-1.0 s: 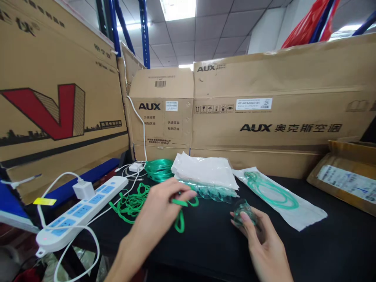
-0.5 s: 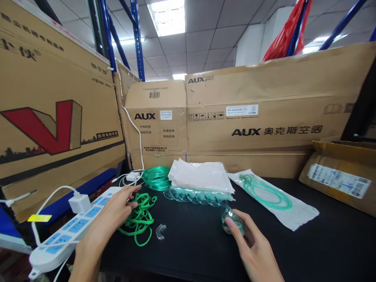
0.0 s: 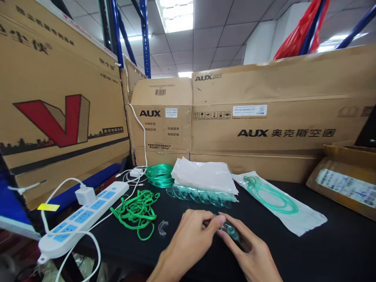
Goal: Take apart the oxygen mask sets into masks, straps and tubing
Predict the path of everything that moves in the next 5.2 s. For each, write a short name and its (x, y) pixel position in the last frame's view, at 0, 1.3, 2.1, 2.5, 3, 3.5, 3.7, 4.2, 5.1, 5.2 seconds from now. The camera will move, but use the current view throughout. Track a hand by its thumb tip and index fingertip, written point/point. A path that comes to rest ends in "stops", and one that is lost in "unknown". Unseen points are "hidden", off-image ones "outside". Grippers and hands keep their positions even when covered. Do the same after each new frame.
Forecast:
clear green oxygen mask: (228, 228) (224, 227) (227, 230) (225, 231) (221, 234) (219, 231) (217, 230) stops
metal nose clip: hidden (221, 225) (225, 222) (223, 223) (225, 226) (214, 224) (209, 221) (210, 223) (180, 226) (176, 226)
left hand: (222, 213)/(221, 235) (220, 225)/(222, 224) (225, 224)/(229, 230) (222, 224)/(225, 230) (228, 233)/(231, 216) (215, 234)/(214, 221) (211, 228)/(216, 214) (214, 231)/(220, 216) (181, 227)/(180, 229) (176, 234)/(173, 238)
right hand: (219, 228)/(217, 213) (223, 224)/(218, 209) (225, 222)/(220, 212) (223, 226)/(217, 215) (224, 224)/(217, 217) (219, 232)/(216, 221) (216, 235)/(214, 219) (218, 234)/(214, 218) (215, 231)/(212, 220) (215, 232)/(212, 220)

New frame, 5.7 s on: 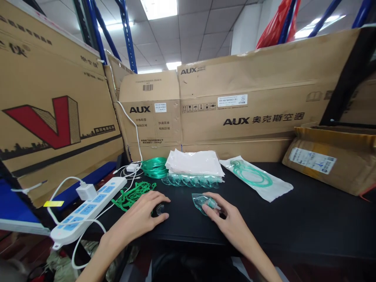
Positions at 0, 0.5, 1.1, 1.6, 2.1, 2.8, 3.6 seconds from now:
clear green oxygen mask: (205, 203) (232, 176) (221, 181) (220, 182) (220, 182) hidden hidden
white and clear plastic pouch: (257, 177) (257, 177) (257, 177) (257, 177) (260, 173) (207, 160) (204, 171)
coiled green tubing: (254, 175) (254, 175) (254, 175) (254, 175) (257, 170) (210, 158) (208, 170)
clear green oxygen mask: (236, 165) (236, 165) (236, 165) (236, 165) (239, 162) (188, 151) (190, 155)
left hand: (167, 212)/(171, 202) (207, 179)/(208, 171) (209, 181)/(209, 175) (209, 181)/(209, 173) (212, 179)/(215, 173) (205, 154)/(206, 158) (201, 168)/(201, 168)
right hand: (204, 204)/(202, 197) (224, 175)/(224, 170) (219, 180)/(218, 176) (226, 174)/(225, 169) (242, 173)/(245, 169) (212, 170)/(205, 164) (228, 184)/(227, 178)

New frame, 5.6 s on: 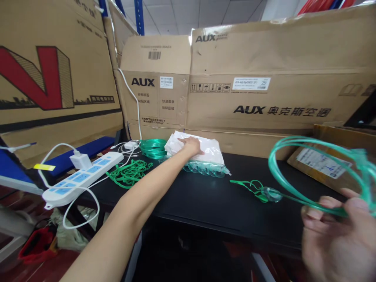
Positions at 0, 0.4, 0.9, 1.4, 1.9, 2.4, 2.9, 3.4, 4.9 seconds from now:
coiled green tubing: (320, 175) (269, 177) (221, 201) (215, 211) (212, 207) (215, 200) (213, 197) (211, 209) (208, 211)
clear green oxygen mask: (272, 194) (254, 192) (248, 202) (249, 208) (241, 206) (243, 194) (244, 193) (241, 198) (241, 183)
green elastic strap: (251, 187) (251, 187) (251, 187) (246, 191) (243, 191) (242, 183) (239, 184) (233, 187) (231, 178)
left hand: (202, 151)/(199, 144) (222, 145)/(218, 151) (221, 225)/(219, 210) (196, 227)/(202, 210) (204, 238)/(185, 209) (206, 234)/(199, 211) (209, 218)/(200, 206) (224, 186)/(221, 191) (225, 188)/(226, 191)
right hand: (342, 193)/(341, 190) (281, 183)/(285, 191) (195, 220)/(187, 202) (252, 199)/(246, 194) (240, 206)/(227, 192) (236, 199)/(234, 185) (232, 194)/(234, 187) (232, 201)/(233, 192) (225, 188)/(238, 178)

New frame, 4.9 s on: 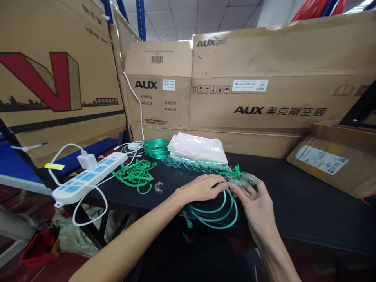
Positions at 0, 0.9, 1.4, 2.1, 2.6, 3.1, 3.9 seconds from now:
clear green oxygen mask: (243, 180) (244, 182) (247, 181) (244, 181) (271, 185) (256, 184) (238, 182)
green elastic strap: (234, 173) (239, 174) (237, 173) (238, 173) (261, 178) (245, 177) (227, 177)
left hand: (228, 184)/(229, 188) (229, 185)/(229, 189) (229, 186)/(230, 190) (229, 185)/(231, 189) (228, 186)/(228, 191) (224, 170)/(229, 176) (192, 186)/(189, 188)
right hand: (229, 184)/(241, 175) (231, 184)/(245, 175) (231, 181)/(248, 180) (231, 183)/(245, 174) (250, 177)/(272, 185) (242, 184)/(258, 182) (227, 186)/(235, 182)

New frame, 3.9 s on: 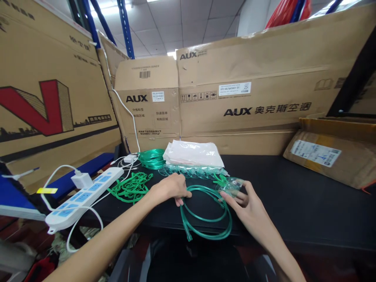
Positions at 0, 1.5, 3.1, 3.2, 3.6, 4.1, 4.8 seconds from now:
coiled green tubing: (206, 211) (153, 154) hidden hidden hidden hidden hidden
clear green oxygen mask: (233, 186) (242, 181) hidden (210, 179) (203, 187) (205, 190) (212, 191)
green elastic strap: (221, 182) (229, 176) hidden hidden (194, 178) (199, 200) (203, 196)
left hand: (188, 195)/(185, 197) (148, 148)/(147, 146) (199, 151)/(192, 161) (208, 160)/(201, 172) (198, 179)/(197, 193) (200, 178)/(205, 188) (199, 194)/(200, 199)
right hand: (222, 192)/(230, 186) (230, 185)/(240, 179) unknown

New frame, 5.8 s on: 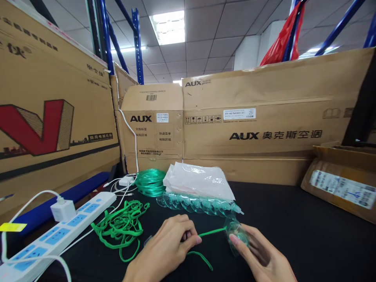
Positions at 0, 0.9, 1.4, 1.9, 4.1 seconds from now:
clear green oxygen mask: (237, 236) (239, 235) (236, 238) (232, 241) (210, 246)
green elastic strap: (204, 235) (196, 242) (197, 231) (130, 212) hidden
left hand: (201, 238)/(197, 246) (198, 251)/(201, 239) (191, 228)/(192, 236) (132, 206)/(139, 197) (202, 239)/(203, 237)

